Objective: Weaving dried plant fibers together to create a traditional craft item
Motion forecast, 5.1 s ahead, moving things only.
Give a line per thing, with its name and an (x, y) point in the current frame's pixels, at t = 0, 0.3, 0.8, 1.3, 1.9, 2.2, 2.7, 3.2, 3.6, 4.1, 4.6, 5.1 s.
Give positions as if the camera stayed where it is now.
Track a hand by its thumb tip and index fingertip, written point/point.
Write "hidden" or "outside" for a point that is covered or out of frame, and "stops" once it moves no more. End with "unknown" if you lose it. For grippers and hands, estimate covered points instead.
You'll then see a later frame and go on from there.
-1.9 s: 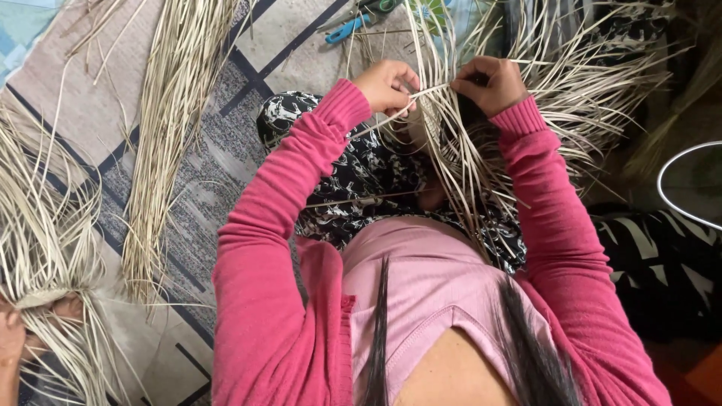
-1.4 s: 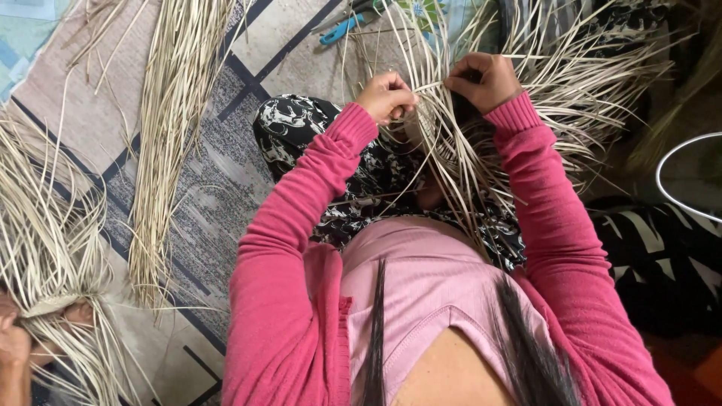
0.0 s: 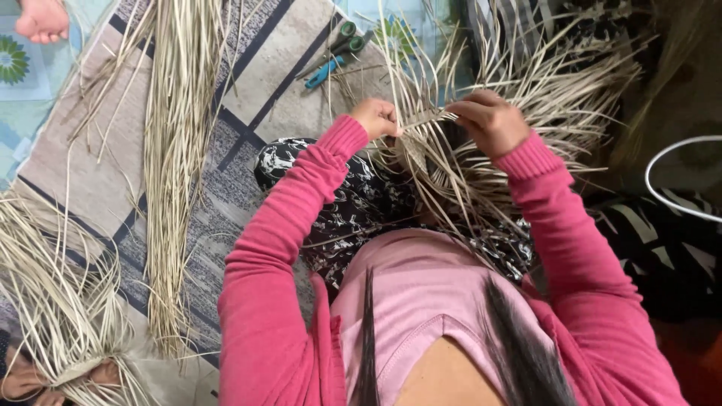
left hand: (398, 133)/(393, 128) (396, 134)/(391, 130) (389, 133)/(387, 129) (394, 131)/(387, 128) (406, 136)/(401, 135) (408, 139)/(404, 137) (411, 138)/(407, 135) (408, 137)/(404, 134) stops
right hand: (457, 119)/(453, 110) (431, 136)/(423, 124) (413, 138)/(414, 124) (408, 138)/(405, 131) (443, 192)/(434, 186) (457, 139)/(459, 114) (423, 146)/(415, 135) (421, 138)/(420, 133) (416, 136)/(419, 134) (405, 132)/(411, 126) (412, 143)/(413, 139) (402, 117)/(407, 112)

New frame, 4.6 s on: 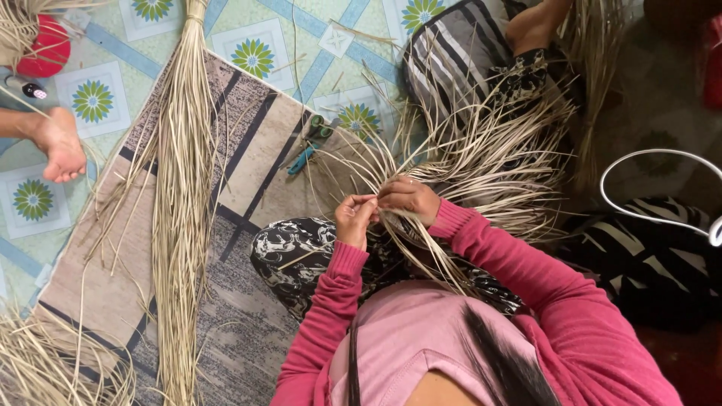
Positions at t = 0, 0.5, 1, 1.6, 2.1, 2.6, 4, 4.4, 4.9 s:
partly woven straw piece with loose fiber ends: (417, 192) (422, 194) (415, 193) (409, 193) (403, 194) (403, 196) (408, 202) stops
right hand: (379, 207)/(380, 202) (372, 185)/(375, 179) (371, 187)/(373, 181) (377, 208)/(376, 201) (373, 203)/(373, 196) (368, 191)/(371, 184) (380, 193)/(381, 194) (378, 197)/(376, 189) (388, 210)/(391, 209)

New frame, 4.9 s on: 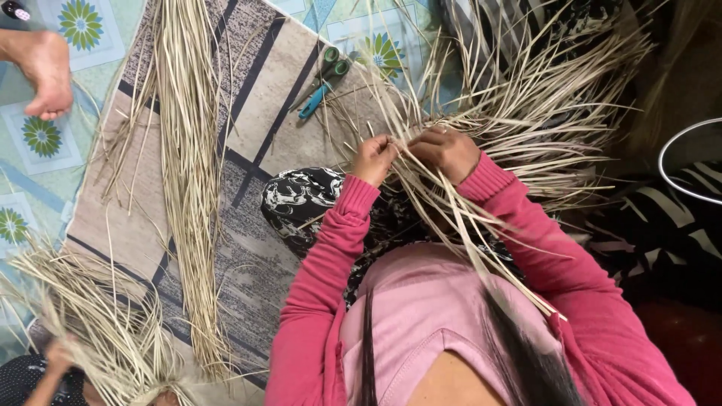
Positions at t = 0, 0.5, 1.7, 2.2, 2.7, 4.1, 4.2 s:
left hand: (398, 144)/(400, 148) (404, 150)/(404, 150) (409, 148)/(404, 140) (395, 126)/(396, 129) (394, 130)/(396, 134) (397, 133)/(389, 143) (397, 128)/(386, 144)
right hand: (411, 153)/(415, 153) (404, 128)/(403, 117) (402, 134)/(400, 122) (399, 133)/(408, 123) (409, 142)/(406, 136) (416, 120)/(413, 114) (427, 110)/(406, 109)

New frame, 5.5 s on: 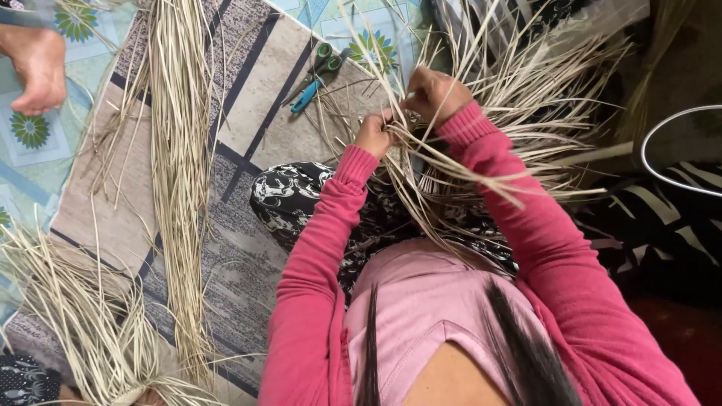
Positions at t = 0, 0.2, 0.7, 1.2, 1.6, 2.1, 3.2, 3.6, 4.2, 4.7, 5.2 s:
single dried fiber strand: hidden hidden hidden hidden hidden hidden (585, 231) (588, 237) (529, 225) (501, 228) (511, 221)
left hand: (401, 130)/(400, 110) (408, 124)/(396, 133) (409, 112)/(405, 113) (399, 84)/(391, 91) (361, 98)/(354, 102) (391, 110)/(399, 97) (523, 203)/(524, 207) (555, 239)/(552, 237) (515, 231)/(512, 233) (491, 230)/(497, 239) (521, 280)/(530, 271)
right hand: (412, 98)/(416, 92) (419, 123)/(427, 108) (419, 121)/(411, 134) (417, 183)/(424, 173) (432, 206)/(441, 200) (424, 190)/(426, 171) (597, 253)/(595, 250) (588, 251)/(587, 261) (532, 234)/(533, 239) (507, 230)/(498, 235) (513, 200)/(501, 200)

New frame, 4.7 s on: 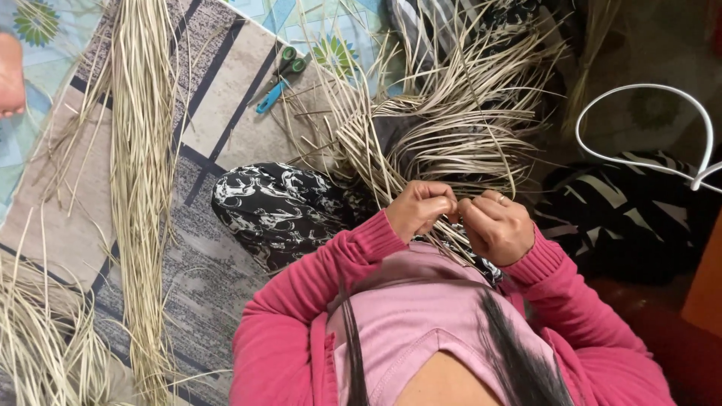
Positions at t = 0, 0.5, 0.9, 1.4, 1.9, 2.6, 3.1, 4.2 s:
single dried fiber strand: (460, 205) (469, 200) (414, 151) (322, 124) (351, 122) (335, 130) (322, 145) (313, 154)
left hand: (452, 208)/(457, 216) (482, 252)/(489, 244) (408, 158)/(408, 139) (249, 156)/(235, 150) (337, 128)/(338, 118) (310, 167)/(311, 171) (277, 198)/(281, 203) (247, 237)/(252, 240)
right hand: (466, 207)/(459, 212) (470, 181)/(460, 183) (418, 150)/(412, 144) (373, 101)/(366, 101) (357, 118)/(355, 117) (352, 118)/(350, 115) (356, 113)/(353, 111) (359, 111)/(358, 107)

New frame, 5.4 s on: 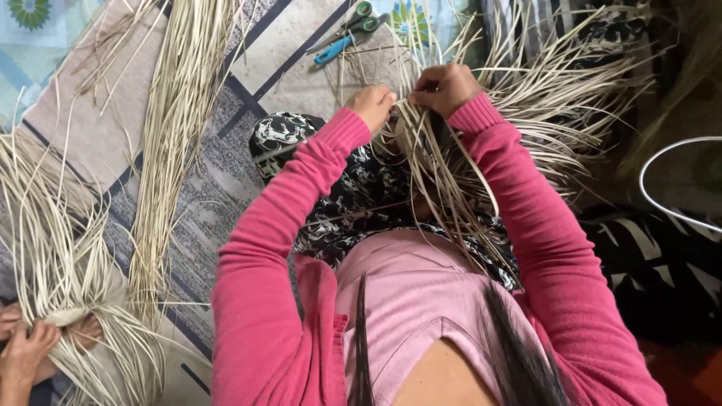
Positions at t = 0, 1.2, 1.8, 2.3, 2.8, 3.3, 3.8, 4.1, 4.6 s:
single dried fiber strand: (406, 101) (507, 60) (457, 73) (457, 76) (454, 77) hidden hidden hidden hidden
left hand: (389, 97)/(391, 105) (399, 107)/(396, 108) (401, 106)/(402, 106) (402, 107)/(403, 111) (402, 109)/(402, 114) (404, 108)/(404, 113) (403, 112)/(404, 117) (404, 116)/(406, 119) (398, 116)/(403, 118)
right hand: (418, 96)/(418, 92) (641, 9)/outside (423, 163)/(422, 148) (491, 108)/(493, 112) (442, 133)/(439, 130) (431, 120)/(442, 117) (424, 123)/(440, 107) (412, 117)/(412, 111) (419, 117)/(409, 110)

